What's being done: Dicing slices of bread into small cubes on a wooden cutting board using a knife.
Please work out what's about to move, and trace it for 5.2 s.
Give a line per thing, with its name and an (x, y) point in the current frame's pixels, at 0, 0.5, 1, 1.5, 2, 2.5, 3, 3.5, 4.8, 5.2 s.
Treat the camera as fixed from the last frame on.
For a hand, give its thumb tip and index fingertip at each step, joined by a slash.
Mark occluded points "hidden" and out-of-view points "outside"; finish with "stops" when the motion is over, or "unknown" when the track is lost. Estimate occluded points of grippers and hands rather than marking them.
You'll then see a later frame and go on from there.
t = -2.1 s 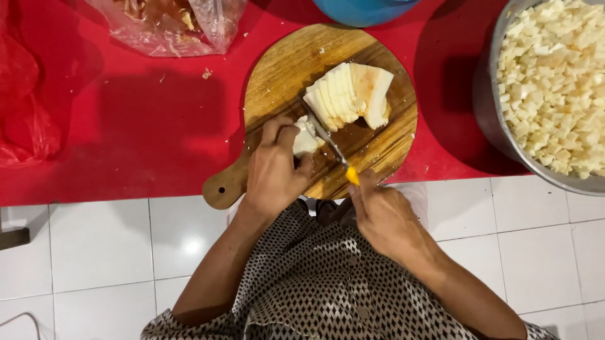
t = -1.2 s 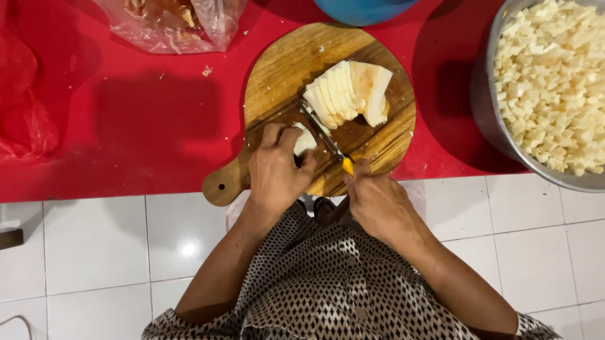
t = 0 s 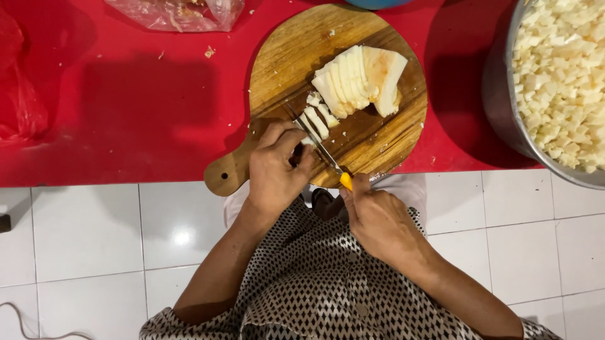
yellow-handled knife: (335, 166) (336, 165) (381, 158) (380, 163) (360, 171) (346, 173) (348, 171) (345, 173) (332, 174) (335, 166)
small white bread slice: (311, 127) (313, 124) (317, 109) (326, 130) (321, 132) (318, 134) (314, 140) (316, 134) (317, 131) (317, 129)
left hand: (309, 146)/(307, 135) (307, 145)/(306, 134) (336, 121)/(305, 97) (309, 151)/(323, 128) (310, 147)/(313, 132) (311, 146)/(311, 136) (314, 152)/(309, 134) (310, 147)/(301, 130) (303, 146)/(304, 140) (298, 144)/(300, 138)
right hand: (340, 194)/(349, 195) (341, 195)/(349, 194) (392, 187)/(392, 196) (391, 191)/(391, 200) (374, 195)/(375, 201) (359, 195)/(364, 201) (362, 195)/(367, 201) (358, 204)/(365, 198) (345, 198)/(349, 201) (344, 190)/(353, 193)

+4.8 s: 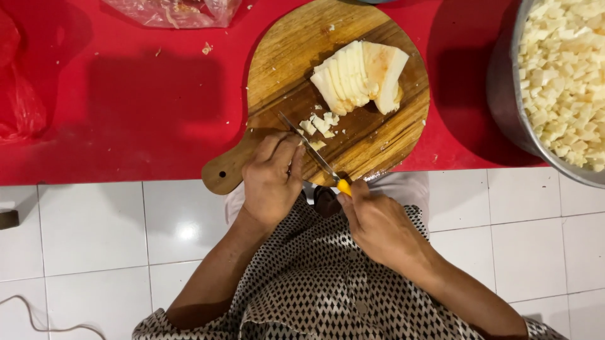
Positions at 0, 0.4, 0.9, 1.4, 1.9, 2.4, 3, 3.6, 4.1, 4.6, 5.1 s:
yellow-handled knife: (331, 173) (334, 165) (326, 172) (333, 168) (351, 172) (325, 178) (350, 148) (338, 160) (337, 161) (337, 160) (331, 166)
small white bread slice: (315, 129) (314, 127) (313, 131) (319, 129) (319, 129) (319, 129) (337, 116) (330, 110) stops
white bread slice: hidden hidden hidden hidden (324, 90) (317, 105) (316, 107) (303, 135) stops
left hand: (301, 145)/(302, 139) (296, 143)/(298, 136) (293, 146)/(294, 137) (286, 136)/(286, 129) (310, 92)/(306, 75) (309, 91)/(312, 66) (294, 97)/(302, 77) (297, 140)/(294, 120) (299, 141)/(294, 120) (296, 143)/(291, 123) (301, 141)/(293, 126)
right hand: (343, 198)/(348, 201) (343, 190)/(352, 192) (338, 196)/(341, 199) (347, 199)/(350, 200) (367, 196)/(367, 204) (342, 200)/(342, 201) (357, 172)/(361, 173) (354, 189)/(356, 192) (353, 187)/(357, 191) (351, 188)/(357, 193) (345, 190)/(349, 195)

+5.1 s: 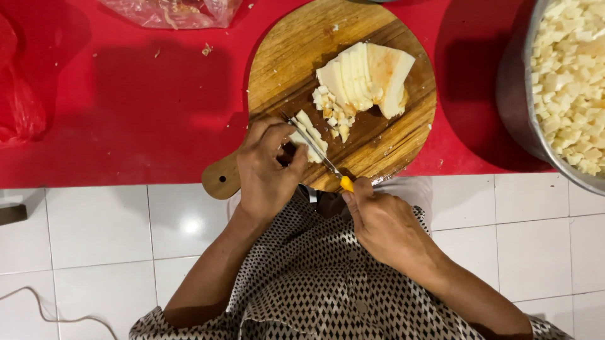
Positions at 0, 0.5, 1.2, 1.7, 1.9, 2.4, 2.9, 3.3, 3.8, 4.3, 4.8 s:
yellow-handled knife: (334, 170) (332, 169) (345, 168) (351, 169) (342, 170) (365, 155) (363, 174) (352, 172) (355, 174) (345, 173) (347, 178)
white bread slice: (308, 138) (308, 135) (324, 141) (317, 136) (315, 139) (321, 149) (322, 135) (322, 136) (316, 137) (316, 139) (309, 147)
left hand: (303, 144)/(294, 130) (301, 142)/(294, 135) (301, 149)/(320, 138) (300, 153)/(314, 116) (312, 150)/(308, 111) (316, 154)/(324, 136) (319, 141)/(314, 124) (318, 141)/(320, 132) (317, 142)/(314, 133) (313, 147)/(313, 133) (305, 156)/(298, 137)
right hand: (347, 195)/(351, 199) (348, 194)/(349, 199) (360, 191)/(363, 200) (365, 195)/(368, 202) (358, 193)/(356, 206) (380, 184)/(375, 208) (375, 209)/(376, 195) (362, 201)/(365, 200) (365, 205)/(371, 202) (359, 200)/(361, 204) (360, 211)/(366, 204)

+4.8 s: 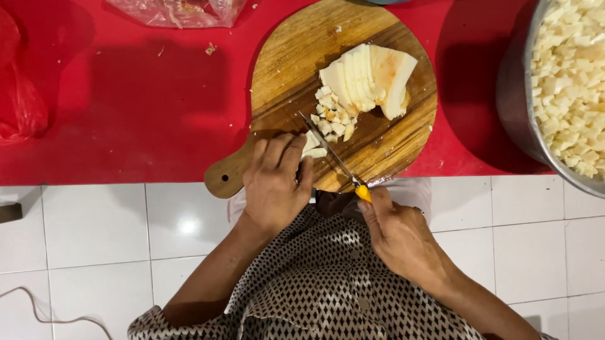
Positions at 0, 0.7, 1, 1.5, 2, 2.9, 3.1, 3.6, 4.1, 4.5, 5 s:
yellow-handled knife: (351, 177) (342, 178) (338, 170) (338, 182) (349, 168) (336, 174) (351, 156) (361, 151) (369, 151) (343, 162) (355, 154)
white bread slice: (314, 145) (310, 140) (310, 139) (312, 140) (323, 130) (323, 130) (344, 124) (349, 113) (339, 112) stops
white bread slice: hidden hidden hidden hidden (333, 79) (333, 91) (337, 81) (307, 135) stops
left hand: (309, 155)/(303, 135) (304, 153)/(302, 141) (305, 154)/(301, 137) (300, 155)/(300, 144) (312, 137)/(307, 128) (315, 78)/(337, 68) (320, 72)/(349, 46) (298, 126)/(300, 109) (319, 132)/(314, 114) (313, 164)/(306, 124) (323, 150)/(337, 120)
right hand: (363, 210)/(369, 202) (357, 204)/(359, 208) (352, 195)/(353, 198) (351, 207)/(352, 212) (360, 193)/(366, 196) (355, 200)/(355, 195) (368, 182)/(369, 182) (377, 178)/(377, 189) (387, 181)/(379, 196) (356, 193)/(353, 195) (363, 186)/(375, 176)

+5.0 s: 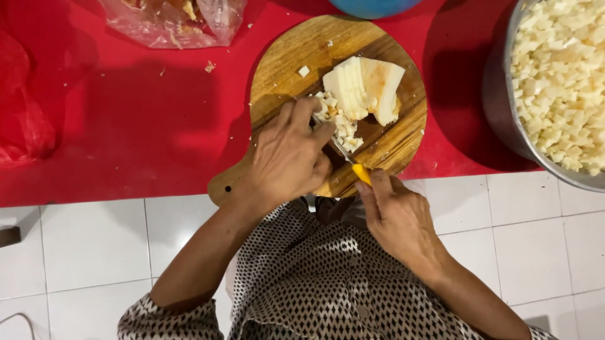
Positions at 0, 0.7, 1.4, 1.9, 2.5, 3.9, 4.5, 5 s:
yellow-handled knife: (350, 160) (333, 168) (336, 170) (335, 170) (331, 170) (338, 181) (321, 180) (323, 179)
white bread slice: (307, 144) (306, 145) (306, 145) (305, 143) (305, 138) (297, 147) stops
left hand: (318, 157)/(330, 128) (309, 172)/(302, 127) (309, 168)/(299, 128) (307, 167)/(297, 130) (308, 166)/(294, 133) (270, 145)/(279, 141) (304, 175)/(291, 156) (286, 174)/(282, 164)
right hand: (358, 190)/(370, 180) (344, 199)/(343, 203) (345, 195)/(347, 203) (344, 195)/(345, 202) (340, 197)/(343, 205) (351, 206)/(351, 214) (332, 205)/(330, 211) (335, 204)/(338, 209)

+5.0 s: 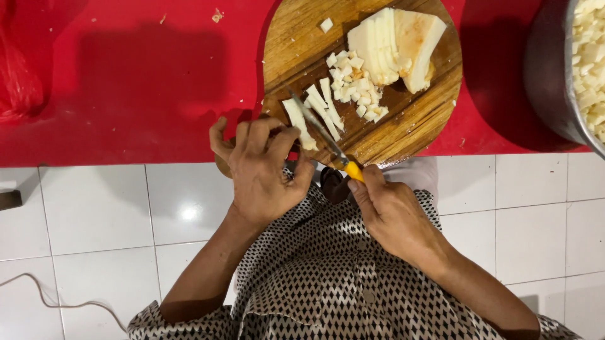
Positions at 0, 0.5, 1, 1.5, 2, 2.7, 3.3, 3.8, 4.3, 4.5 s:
yellow-handled knife: (341, 156) (344, 155) (329, 159) (328, 161) (327, 160) (331, 152) (352, 145) (374, 137) (386, 135) (380, 141)
white bread slice: (313, 115) (313, 115) (310, 116) (309, 117) (309, 115) (313, 111) (312, 110) (319, 97) (327, 97) (327, 99)
left hand: (302, 148)/(298, 137) (309, 142)/(295, 125) (307, 145)/(293, 115) (307, 140)/(291, 117) (306, 138)/(293, 118) (299, 133)/(303, 101) (304, 115)/(282, 106) (331, 109)/(303, 78) (331, 120)/(328, 77) (325, 117)/(326, 86)
right hand: (354, 182)/(355, 188) (355, 187)/(354, 191) (339, 191)/(341, 193) (338, 193)/(339, 194) (329, 191)/(337, 193) (348, 177)/(340, 189) (369, 179)/(362, 189) (391, 165)/(392, 179) (400, 166)/(399, 175) (396, 173)/(391, 179)

